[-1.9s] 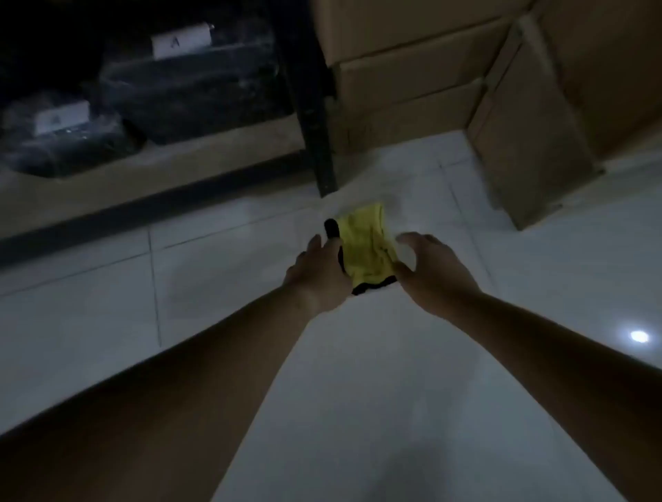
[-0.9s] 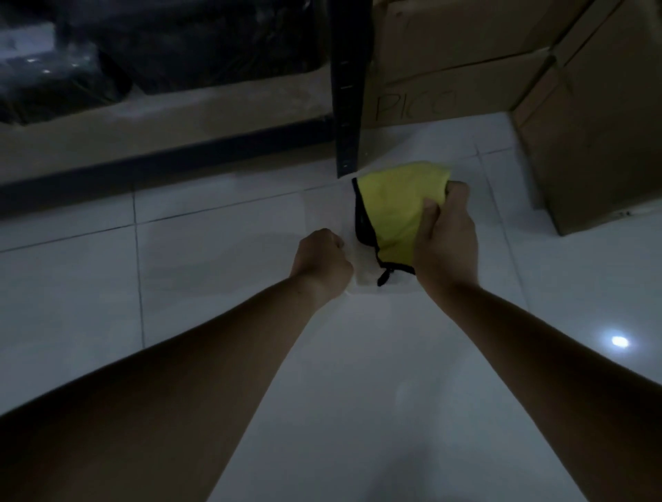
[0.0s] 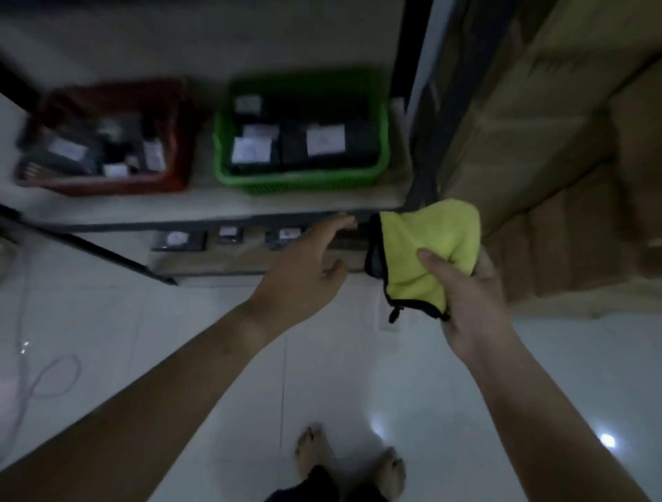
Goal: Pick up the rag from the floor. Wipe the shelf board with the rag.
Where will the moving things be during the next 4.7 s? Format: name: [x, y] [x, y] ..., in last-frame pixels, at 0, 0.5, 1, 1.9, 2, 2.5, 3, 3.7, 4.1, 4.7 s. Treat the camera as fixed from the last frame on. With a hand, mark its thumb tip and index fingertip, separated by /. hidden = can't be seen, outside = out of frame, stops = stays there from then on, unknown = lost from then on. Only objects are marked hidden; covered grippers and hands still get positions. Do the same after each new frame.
yellow rag with black trim: [424, 257] hidden hidden outside outside outside outside outside outside outside

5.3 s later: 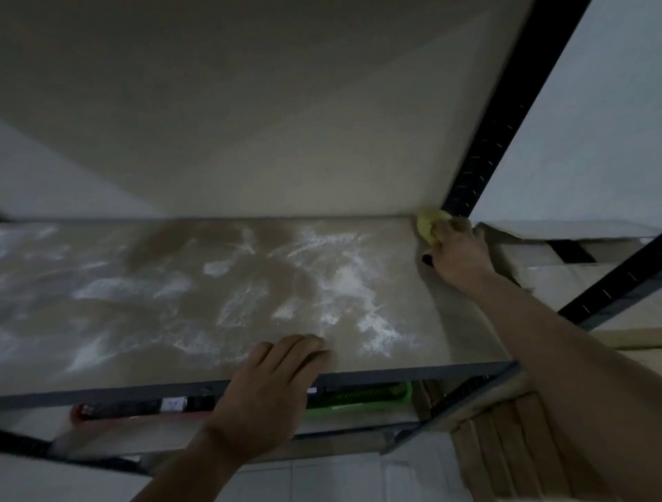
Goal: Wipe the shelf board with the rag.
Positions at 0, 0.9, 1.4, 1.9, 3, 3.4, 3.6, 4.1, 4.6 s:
yellow rag with black trim: [432, 228] [348, 259] [372, 275] [352, 231] [389, 313] [440, 296] [406, 286] [445, 248] [390, 224]
left hand: [301, 389]/[325, 357] [304, 392]/[326, 354] [303, 391]/[323, 355] [300, 389]/[325, 356] [184, 383]/[196, 353] stops
right hand: [435, 250]/[439, 234] [364, 272]/[352, 255] [384, 282]/[374, 282] [359, 256]/[354, 236] [385, 346]/[389, 305] [437, 303]/[457, 293] [393, 301]/[405, 287] [437, 248]/[453, 243] [389, 230]/[394, 212]

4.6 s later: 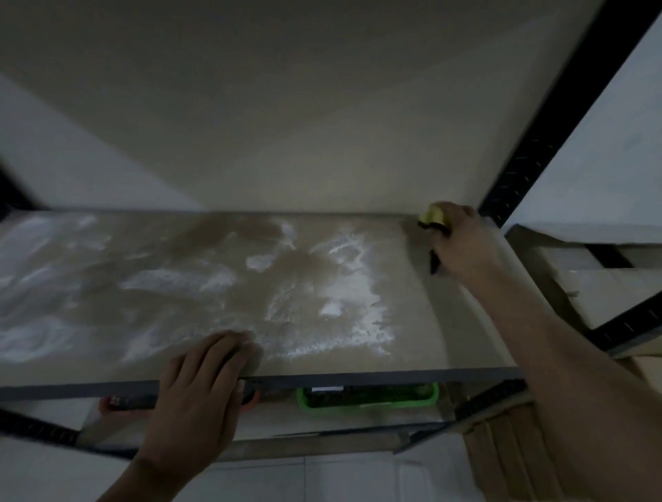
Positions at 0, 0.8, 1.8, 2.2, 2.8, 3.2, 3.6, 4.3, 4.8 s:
yellow rag with black trim: [435, 224] [346, 230] [376, 251] [371, 255] [415, 264] [495, 263] [392, 301] [342, 335] [324, 364]
right hand: [436, 230]/[439, 211] [353, 229]/[336, 226] [389, 256]/[366, 242] [372, 264]/[369, 263] [416, 273]/[417, 262] [498, 260]/[504, 255] [390, 320]/[398, 302] [356, 342]/[325, 324] [336, 357]/[308, 364]

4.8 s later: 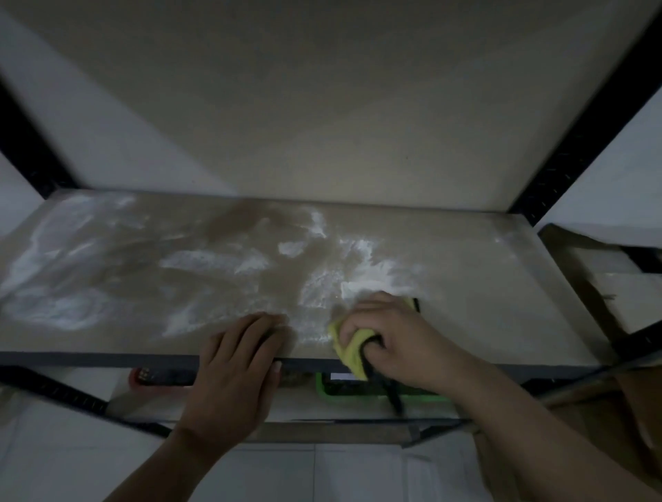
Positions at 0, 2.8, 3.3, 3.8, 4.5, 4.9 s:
yellow rag with black trim: [359, 350] [452, 222] [499, 222] [430, 269] [342, 273] [449, 250]
right hand: [370, 344]/[344, 348] [459, 226]/[458, 221] [509, 224]/[519, 216] [438, 276]/[432, 263] [348, 274]/[339, 254] [451, 258]/[466, 251]

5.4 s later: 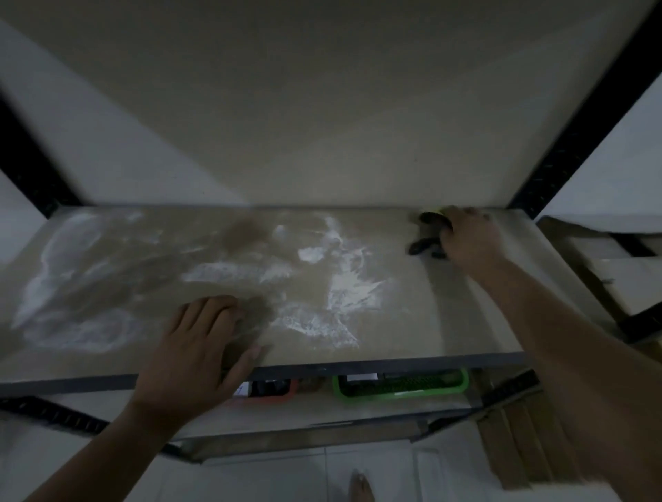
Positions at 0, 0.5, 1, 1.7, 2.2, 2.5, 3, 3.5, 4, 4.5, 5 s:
yellow rag with black trim: [434, 229] [427, 222] [369, 243] [400, 254] [388, 235] [379, 213] [340, 212] [310, 215] [262, 236] [424, 226] [418, 219]
right hand: [443, 229]/[444, 217] [443, 223]/[437, 211] [374, 246]/[361, 227] [408, 258]/[408, 245] [392, 243]/[397, 227] [381, 209]/[379, 197] [344, 212]/[346, 197] [308, 227]/[299, 210] [275, 240]/[257, 235] [426, 241]/[443, 230] [423, 227]/[430, 214]

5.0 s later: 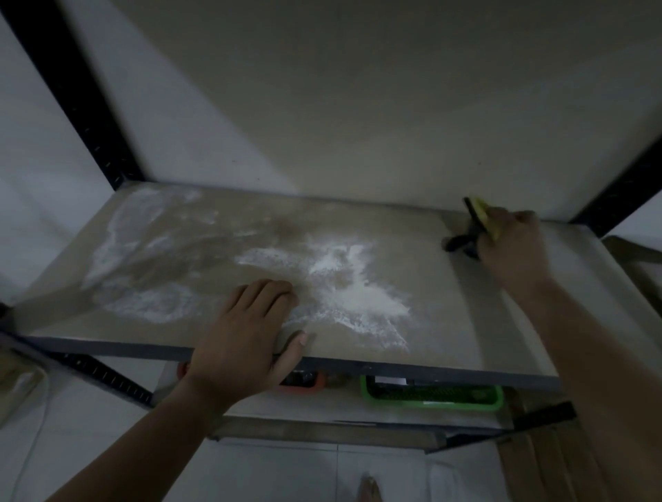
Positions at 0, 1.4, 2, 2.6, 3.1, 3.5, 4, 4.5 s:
yellow rag with black trim: [477, 225] [510, 264] [468, 234] [443, 226] [538, 231] [380, 222] [386, 227] [480, 225]
right hand: [484, 233]/[489, 221] [519, 267]/[524, 261] [469, 233]/[486, 229] [442, 235]/[458, 227] [548, 235]/[555, 226] [391, 236]/[375, 211] [385, 236]/[388, 233] [480, 232]/[496, 228]

